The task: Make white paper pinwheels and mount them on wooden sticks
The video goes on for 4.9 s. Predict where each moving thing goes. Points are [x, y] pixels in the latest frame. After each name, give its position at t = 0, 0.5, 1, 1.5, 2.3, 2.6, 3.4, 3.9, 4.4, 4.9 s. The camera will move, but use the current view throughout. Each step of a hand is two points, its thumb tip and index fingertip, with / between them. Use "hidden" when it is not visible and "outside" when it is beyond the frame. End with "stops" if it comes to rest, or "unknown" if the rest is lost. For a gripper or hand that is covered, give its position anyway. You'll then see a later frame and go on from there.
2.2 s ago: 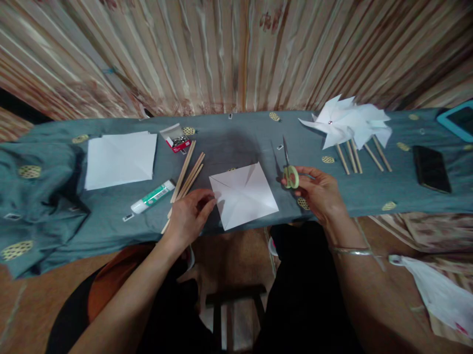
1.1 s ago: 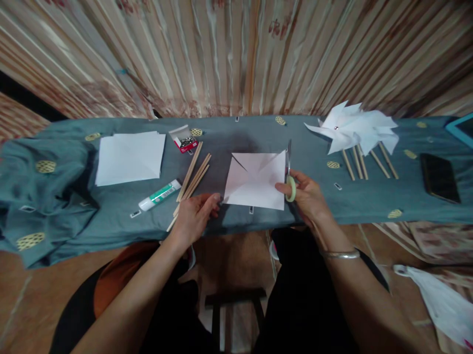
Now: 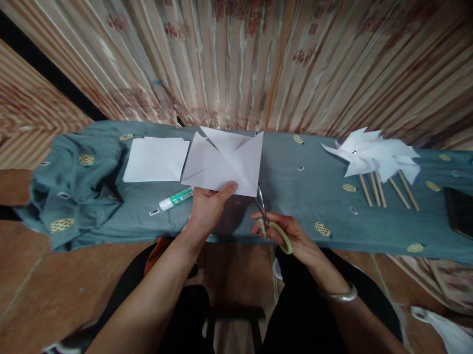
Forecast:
white paper square with diagonal slits: [225, 161] [235, 163] [235, 165] [237, 164] [237, 165] [237, 165] [234, 165] [233, 165] [239, 172] [243, 174]
left hand: [237, 183]/[234, 174] [241, 187]/[239, 179] [242, 190]/[240, 186] [242, 191]/[238, 183] [242, 192]/[237, 184] [243, 193]/[237, 183] [242, 191]/[236, 182] [242, 191]/[235, 183] [247, 195]/[241, 188] [249, 199]/[245, 191]
right hand: [265, 232]/[251, 220] [266, 233]/[251, 224] [265, 233]/[251, 224] [264, 235]/[250, 226] [265, 236]/[249, 227] [262, 235]/[249, 227] [260, 240]/[250, 227] [259, 238]/[252, 227] stops

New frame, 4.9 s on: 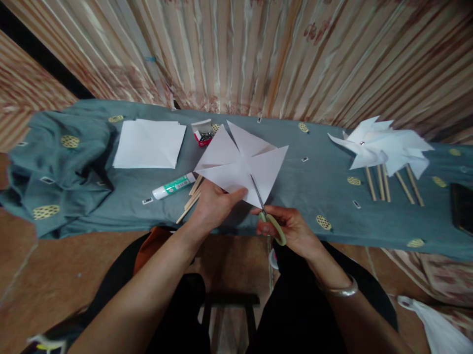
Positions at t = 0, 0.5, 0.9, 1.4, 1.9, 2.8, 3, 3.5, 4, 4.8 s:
white paper square with diagonal slits: [243, 161] [243, 162] [245, 164] [248, 165] [248, 167] [247, 168] [246, 168] [246, 170] [256, 183] [253, 185]
scissors with pale green handles: [265, 212] [264, 212] [265, 212] [266, 211] [266, 211] [267, 212] [267, 213] [298, 213] [305, 190] [304, 188]
left hand: [249, 189]/[244, 181] [249, 188]/[244, 179] [251, 192]/[247, 184] [250, 193]/[248, 186] [251, 195]/[248, 188] [252, 196]/[249, 190] [252, 195]/[249, 186] [253, 192]/[248, 181] [273, 210]/[267, 205] [251, 216]/[261, 203]
right hand: [257, 228]/[250, 217] [255, 231]/[250, 215] [255, 230]/[254, 218] [254, 231]/[254, 217] [255, 231]/[254, 216] [254, 229]/[255, 219] [255, 230]/[254, 219] [291, 221]/[291, 209] [308, 199]/[319, 185] [303, 197]/[308, 183]

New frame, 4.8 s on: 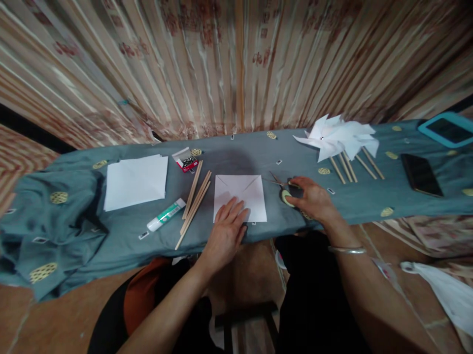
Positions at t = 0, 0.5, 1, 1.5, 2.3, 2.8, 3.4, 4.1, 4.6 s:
green and white glue stick: [167, 214] [167, 214] [167, 214] [167, 214] [244, 193] [265, 195] [262, 196] [288, 185] [269, 191]
white glue stick cap: [153, 225] [153, 225] [153, 225] [153, 225] [230, 184] [247, 198] [246, 200] [224, 196] [224, 204]
left hand: [243, 226]/[250, 212] [250, 229]/[250, 214] [250, 230]/[251, 214] [248, 231]/[250, 211] [236, 210]/[240, 203] [254, 205]/[251, 194] [251, 204]/[248, 195] [233, 196]/[228, 191] [240, 208]/[235, 200]
right hand: [286, 196]/[288, 183] [263, 195]/[258, 189] [233, 195]/[227, 192] [179, 220]/[167, 207] [244, 202]/[239, 195] [269, 199]/[264, 191] [263, 195]/[259, 195] [283, 184]/[279, 183] [271, 189]/[269, 185]

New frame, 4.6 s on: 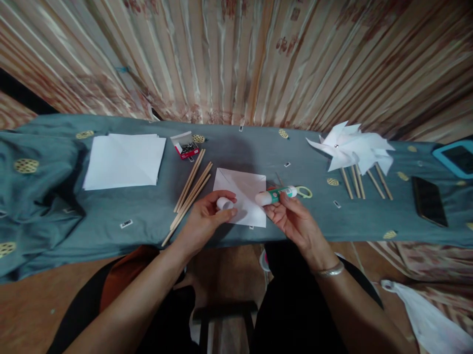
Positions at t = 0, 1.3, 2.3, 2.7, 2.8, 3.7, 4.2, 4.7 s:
green and white glue stick: [276, 196] [241, 197] [251, 207] [271, 198] [275, 197] [258, 188] [256, 184] [253, 184]
white glue stick cap: [224, 204] [217, 202] [227, 209] [166, 185] [163, 187] [165, 193] stops
left hand: [242, 211]/[236, 200] [242, 197]/[238, 188] [251, 211]/[248, 192] [175, 194]/[179, 169] [169, 195]/[176, 173] [235, 217]/[242, 204] [239, 225]/[242, 207] [239, 226]/[243, 208]
right hand: [279, 194]/[277, 189] [255, 212]/[253, 207] [263, 205]/[258, 202] [274, 200]/[275, 193] [276, 197]/[279, 192] [262, 181]/[261, 186] [249, 183]/[254, 185] [245, 185]/[252, 186]

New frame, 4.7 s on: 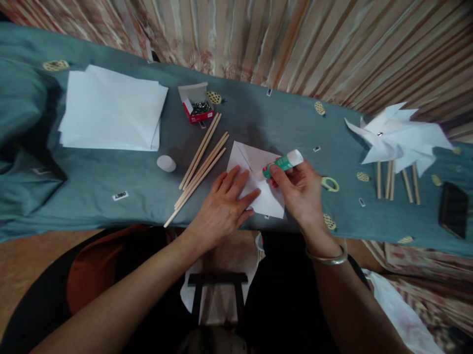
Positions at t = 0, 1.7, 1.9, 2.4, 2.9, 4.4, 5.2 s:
right hand: [270, 167]/[276, 168] [265, 169]/[271, 168] [263, 169]/[271, 169] [261, 171]/[269, 169] [259, 174]/[266, 172] [264, 178]/[270, 174] [268, 176]/[273, 172]

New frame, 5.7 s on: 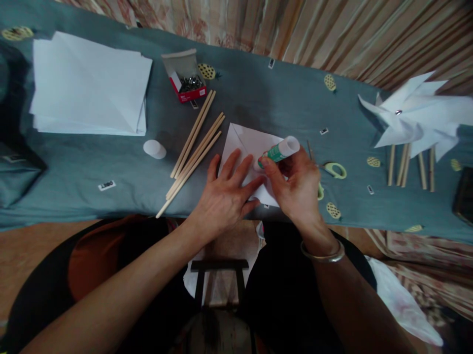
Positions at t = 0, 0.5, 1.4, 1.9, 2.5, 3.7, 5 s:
green and white glue stick: [276, 153] [283, 155] [298, 158] [290, 174] [295, 181] [272, 190] [151, 148]
white glue stick cap: [154, 148] [154, 148] [150, 149] [230, 163] [253, 174] [243, 187] [128, 159]
left hand: [256, 203]/[263, 178] [256, 202]/[262, 179] [157, 155]/[160, 140] [237, 172]/[225, 151] [265, 187]/[249, 157] [255, 200]/[245, 178] [146, 164]/[139, 150]

